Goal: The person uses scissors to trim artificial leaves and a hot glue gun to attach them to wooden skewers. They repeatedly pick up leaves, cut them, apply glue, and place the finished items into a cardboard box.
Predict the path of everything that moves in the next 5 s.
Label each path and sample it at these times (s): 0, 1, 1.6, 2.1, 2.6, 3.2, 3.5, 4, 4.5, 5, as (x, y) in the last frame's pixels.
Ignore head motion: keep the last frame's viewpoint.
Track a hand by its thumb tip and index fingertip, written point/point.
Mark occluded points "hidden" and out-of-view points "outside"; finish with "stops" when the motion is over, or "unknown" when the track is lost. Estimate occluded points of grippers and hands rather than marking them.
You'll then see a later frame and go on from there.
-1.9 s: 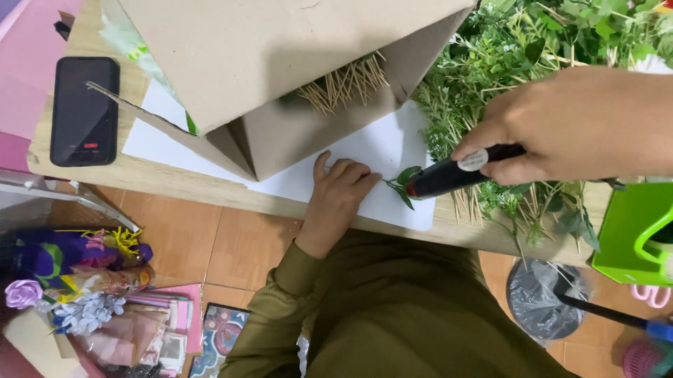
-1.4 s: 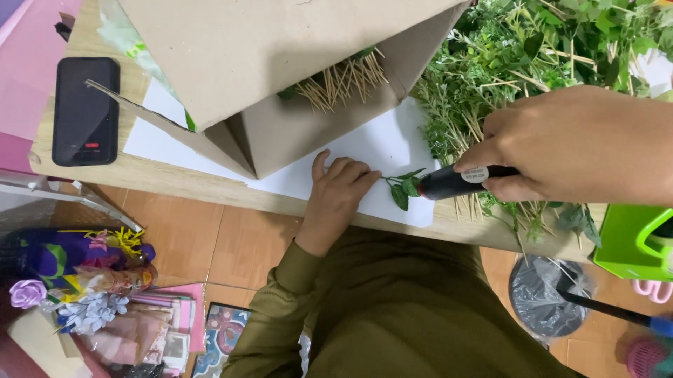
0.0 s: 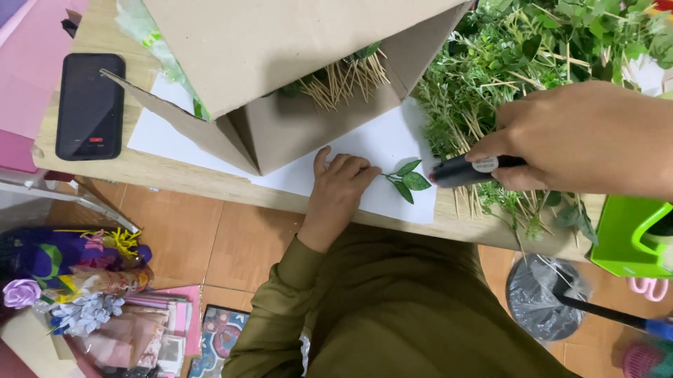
black heat gun with red nozzle: (473, 169) (453, 139) (510, 145) (451, 209) (438, 167) stops
dark green three-leaf sprig: (405, 180) (405, 173) (406, 173) (437, 167) (480, 161) (523, 178) (532, 189) (520, 192) (531, 182) (543, 175)
left hand: (351, 178)/(375, 175) (356, 177)/(377, 171) (349, 171)/(371, 170) (381, 176)/(394, 165) (438, 181)/(447, 168) (464, 176)/(479, 168) (469, 185)/(489, 180) (463, 190)/(480, 181) (474, 182)/(487, 172) (484, 183)/(497, 169)
right hand: (499, 177)/(471, 158) (483, 144)/(453, 125) (574, 154)/(536, 119) (477, 252)/(469, 209) (510, 192)/(496, 168) (528, 160)/(526, 160) (520, 174)/(523, 169) (557, 179)/(556, 139) (541, 167)/(539, 165) (526, 182)/(520, 184)

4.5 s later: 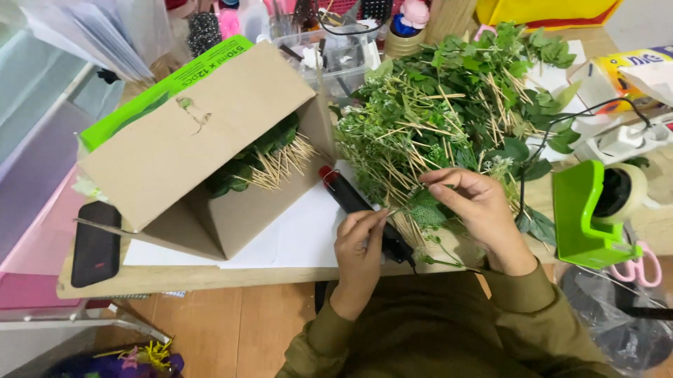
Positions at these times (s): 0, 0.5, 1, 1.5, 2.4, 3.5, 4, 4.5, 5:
dark green three-leaf sprig: (427, 206) (431, 197) (324, 180) (260, 140) hidden hidden hidden hidden hidden
left hand: (381, 219)/(388, 208) (385, 218)/(391, 204) (333, 216)/(329, 205) (267, 150)/(261, 147) (295, 133)/(290, 134) (311, 137)/(304, 136) (325, 144)/(321, 138) (320, 141)/(319, 137) (317, 139)/(317, 137)
right hand: (430, 191)/(429, 190) (419, 207)/(419, 210) (447, 225)/(434, 201) (455, 242)/(440, 226) (437, 255)/(423, 243) (467, 262)/(451, 251) (530, 111)/(531, 103) (456, 102)/(460, 99) (445, 95)/(449, 95)

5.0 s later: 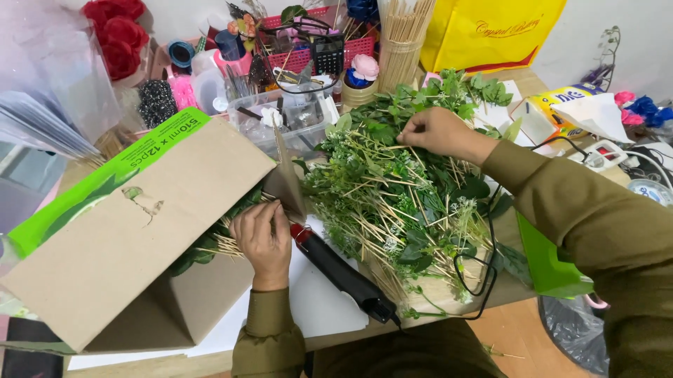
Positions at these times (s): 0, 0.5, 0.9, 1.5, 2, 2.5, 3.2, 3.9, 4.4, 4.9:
black heat gun with red nozzle: (342, 273) (342, 273) (342, 273) (332, 274) (425, 262) (399, 282) (353, 283) (353, 283) (353, 283) (348, 281)
light green lobed leaf sprig: (385, 132) (420, 197) (371, 271) (315, 286) (314, 293) (309, 293) (318, 283) (295, 287) (299, 288) (306, 295)
small white flower sprig: (419, 307) (419, 307) (419, 307) (419, 307) (419, 307) (419, 307) (376, 377) outside (355, 134) hidden
left hand: (278, 206)/(278, 203) (382, 248)/(378, 228) (374, 283)/(375, 268) (301, 318)/(310, 297) (298, 318)/(298, 307) (286, 312)/(290, 301) (299, 301)/(300, 290) (287, 305)/(290, 298) stops
right hand: (399, 147)/(404, 145) (415, 230)/(412, 230) (378, 288)/(381, 283) (355, 317)/(340, 278) (470, 317)/(438, 254) (436, 338)/(406, 271) outside outside/(411, 375) (372, 160)/(367, 140) (369, 346)/(350, 293)

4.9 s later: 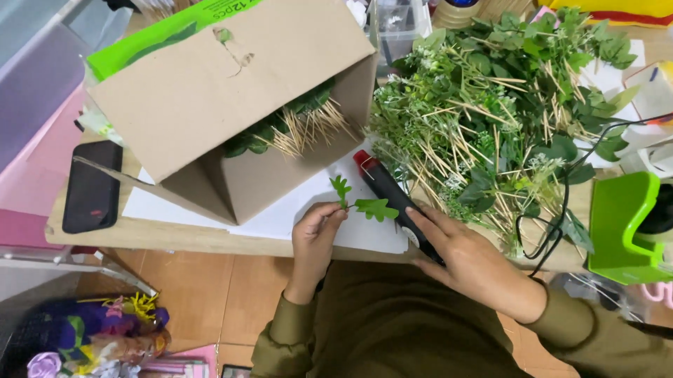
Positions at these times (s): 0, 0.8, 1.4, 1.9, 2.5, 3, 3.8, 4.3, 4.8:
black heat gun with red nozzle: (400, 204) (523, 209) (454, 211) (406, 208) (386, 207) (389, 176) (386, 183) (410, 174) (393, 160)
light green lobed leaf sprig: (361, 203) (384, 212) (369, 212) (368, 216) (360, 179) (367, 194) (359, 177) (361, 184) (360, 188)
left hand: (343, 211)/(347, 204) (356, 206)/(363, 198) (345, 204)/(347, 201) (343, 205)/(346, 203) (328, 205)/(339, 194) (324, 204)/(338, 197) (327, 202)/(337, 194) (325, 202)/(337, 195) (319, 200)/(335, 194)
right hand: (414, 265)/(407, 211) (578, 259)/(549, 191) (498, 236)/(441, 201) (423, 220)/(390, 203) (412, 219)/(386, 217) (404, 189)/(380, 174) (400, 191)/(386, 190) (425, 181)/(401, 174) (408, 166)/(387, 159)

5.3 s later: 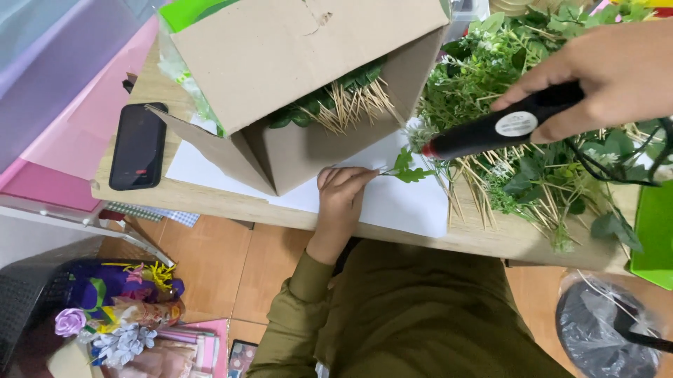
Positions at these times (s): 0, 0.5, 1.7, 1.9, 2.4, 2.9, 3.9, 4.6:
black heat gun with red nozzle: (503, 126) (507, 165) (464, 193) (468, 193) (484, 177) (548, 206) (447, 183) (447, 183)
light green lobed leaf sprig: (406, 168) (416, 191) (410, 196) (415, 193) (415, 192) (406, 182) (482, 188) (527, 218)
left hand: (365, 178)/(378, 174) (373, 201)/(386, 195) (376, 200)/(384, 197) (377, 200)/(384, 196) (375, 201)/(384, 196) (370, 201)/(373, 188) (446, 208)/(448, 195) (482, 217)/(490, 212)
right hand: (541, 135)/(496, 110) (548, 178)/(499, 151) (500, 198)/(470, 199) (504, 197)/(470, 190) (514, 185)/(482, 179) (604, 248)/(573, 186) (516, 211)/(505, 194) (508, 214)/(505, 218)

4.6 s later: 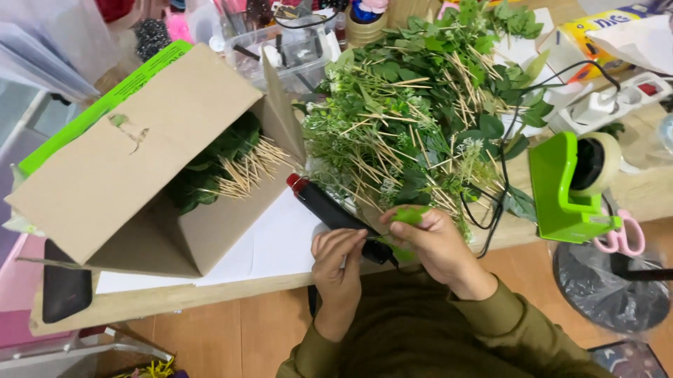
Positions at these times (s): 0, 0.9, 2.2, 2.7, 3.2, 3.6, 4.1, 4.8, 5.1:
light green lobed leaf sprig: (404, 227) (411, 226) (407, 231) (394, 222) (402, 229) (400, 235) (346, 216) hidden hidden
left hand: (362, 241)/(367, 234) (367, 234)/(378, 226) (369, 237)/(380, 230) (383, 243)/(386, 234) (389, 248)/(393, 239) (385, 247)/(391, 239) (342, 247)/(347, 235) (217, 158)/(216, 154) (217, 153)/(213, 150)
right hand: (392, 227)/(390, 231) (409, 220)/(405, 223) (432, 208)/(425, 230) (414, 192)/(388, 185) (393, 212)/(382, 213) (401, 199)/(403, 215) (444, 202)/(437, 185) (425, 232)/(424, 227) (416, 238)/(413, 232)

